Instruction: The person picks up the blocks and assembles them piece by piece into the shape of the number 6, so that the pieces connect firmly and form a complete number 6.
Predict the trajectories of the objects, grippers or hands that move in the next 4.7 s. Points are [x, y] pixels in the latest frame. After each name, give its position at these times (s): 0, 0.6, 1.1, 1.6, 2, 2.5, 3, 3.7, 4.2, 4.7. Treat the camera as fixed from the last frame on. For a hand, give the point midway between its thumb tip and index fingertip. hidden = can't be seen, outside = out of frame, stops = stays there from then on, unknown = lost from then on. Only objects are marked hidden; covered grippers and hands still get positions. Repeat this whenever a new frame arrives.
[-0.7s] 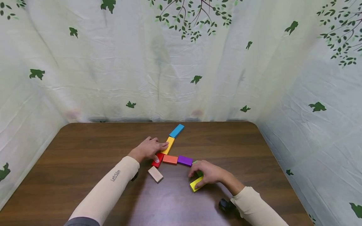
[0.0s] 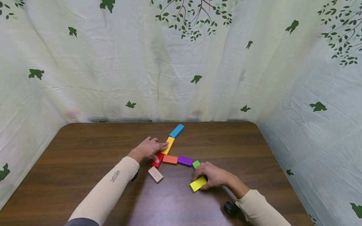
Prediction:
bright yellow block: [199, 184] [198, 184] [191, 184] [181, 182] [174, 181] [169, 182] [167, 184] stops
right hand: [191, 186] [191, 185] [184, 185] [175, 183] [168, 182] [163, 183] [161, 185] stops

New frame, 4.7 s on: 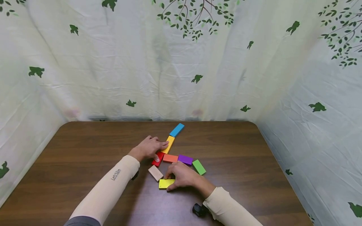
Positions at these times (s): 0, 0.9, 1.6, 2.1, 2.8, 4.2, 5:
green block: [199, 167] [199, 167] [200, 166] [199, 167] [199, 168] [195, 174] [186, 177]
right hand: [161, 186] [181, 169] [191, 168] [193, 167] [192, 168] [190, 175] [182, 178]

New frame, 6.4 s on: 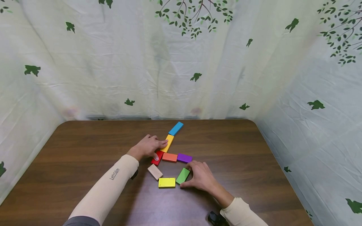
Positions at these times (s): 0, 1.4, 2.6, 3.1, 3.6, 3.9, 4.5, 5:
right hand: [178, 177] [180, 159] [179, 160] stops

